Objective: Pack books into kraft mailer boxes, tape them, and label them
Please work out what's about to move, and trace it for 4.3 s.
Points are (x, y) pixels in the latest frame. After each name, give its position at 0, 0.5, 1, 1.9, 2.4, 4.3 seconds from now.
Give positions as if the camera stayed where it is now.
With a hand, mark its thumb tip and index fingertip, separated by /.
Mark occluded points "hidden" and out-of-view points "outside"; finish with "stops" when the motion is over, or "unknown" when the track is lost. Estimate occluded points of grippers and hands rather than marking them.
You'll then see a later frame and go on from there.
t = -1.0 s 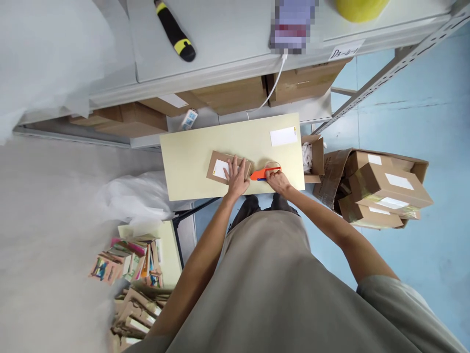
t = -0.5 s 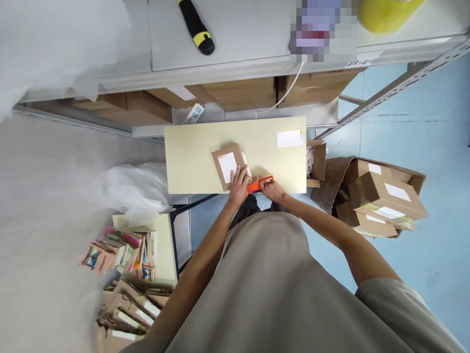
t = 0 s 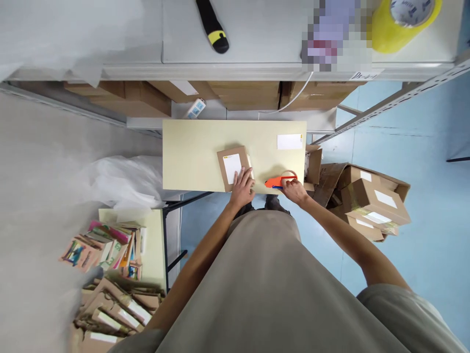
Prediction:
orange and blue tape dispenser: (281, 180) (270, 177) (271, 148) (260, 17) stops
left hand: (250, 189)/(255, 186) (251, 184)/(256, 181) (251, 175)/(253, 170) (231, 132)/(237, 122) (251, 150)/(247, 145) (215, 167)/(218, 163)
right hand: (281, 187)/(284, 181) (264, 183)/(272, 179) (270, 152)/(280, 153) (255, 87)/(260, 68) (260, 186)/(252, 189) unknown

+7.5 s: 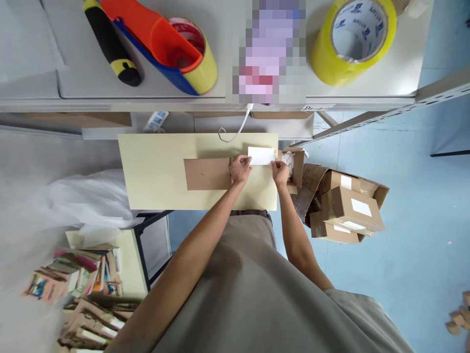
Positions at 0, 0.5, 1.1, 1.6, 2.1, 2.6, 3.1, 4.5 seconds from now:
white adhesive label: (261, 156) (261, 155) (248, 155) (240, 155) (237, 154) (235, 154) hidden (215, 208)
left hand: (250, 157)/(249, 157) (248, 162)/(247, 156) (241, 150)/(241, 153) (232, 147)/(234, 151) (227, 146)/(228, 148) (224, 146)/(226, 150) unknown
right hand: (272, 161)/(272, 164) (271, 161)/(271, 158) (243, 164)/(243, 160) (251, 146)/(249, 156) (248, 147)/(249, 158) (247, 146)/(249, 158) (249, 145)/(250, 156) (225, 207)/(232, 209)

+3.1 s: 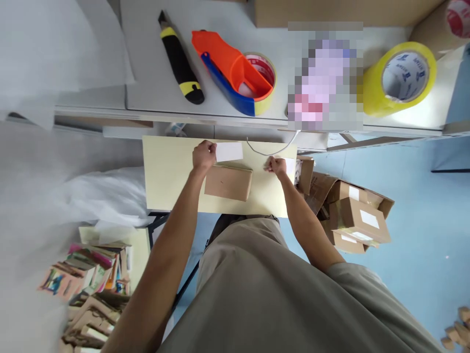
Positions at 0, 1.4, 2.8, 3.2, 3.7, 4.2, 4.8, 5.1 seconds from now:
white adhesive label: hidden (270, 201) (255, 213) (285, 200) (340, 200) (347, 217) (352, 230) (347, 223)
white label backing paper: hidden hidden hidden (263, 194) (277, 180) (313, 191) (320, 190) (323, 194)
right hand: (268, 153)/(269, 164) (269, 215)/(269, 216) (266, 221)/(263, 223) (304, 209)/(301, 211) (360, 211)/(354, 212) (365, 228)/(355, 226) (365, 238)/(353, 236) (355, 229)/(345, 228)

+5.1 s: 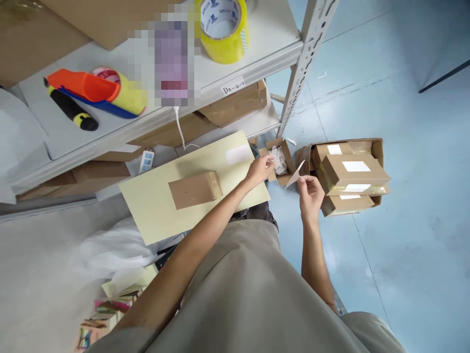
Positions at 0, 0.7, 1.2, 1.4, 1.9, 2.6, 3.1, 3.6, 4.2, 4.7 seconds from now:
white adhesive label: (295, 176) (226, 185) (194, 198) (183, 203) (174, 204) (192, 194) stops
left hand: (275, 163)/(276, 161) (221, 188)/(221, 190) (172, 208)/(177, 210) (160, 214)/(166, 214) (160, 208)/(166, 209) (178, 199)/(182, 199) (181, 199)/(182, 199) (183, 196)/(183, 200) (182, 199)/(183, 200) (185, 203)/(182, 200)
right hand: (302, 177)/(299, 182) (220, 198)/(223, 201) (214, 194)/(221, 194) (201, 200)/(212, 200) (183, 203)/(194, 204) (204, 194)/(208, 197) (207, 192)/(210, 193) (205, 199)/(210, 197) (188, 199)/(195, 195) (183, 201)/(192, 198)

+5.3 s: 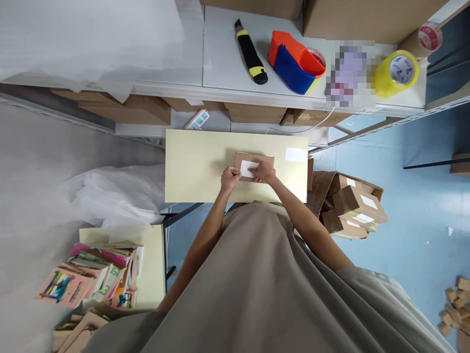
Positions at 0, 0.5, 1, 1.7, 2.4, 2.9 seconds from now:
small kraft mailer box: (254, 167) (254, 167) (254, 167) (253, 168) (272, 187) (319, 193)
white adhesive label: (251, 169) (253, 170) (251, 168) (254, 169) (275, 180) (316, 181)
left hand: (240, 175)/(238, 171) (240, 175)/(238, 171) (241, 174)/(239, 170) (240, 175)/(237, 175) (253, 188)/(251, 188) (297, 191)/(290, 188)
right hand: (249, 169)/(254, 178) (262, 173)/(263, 181) (248, 162)/(247, 170) (263, 180)/(267, 179) (285, 203)/(283, 203) (332, 200)/(327, 196)

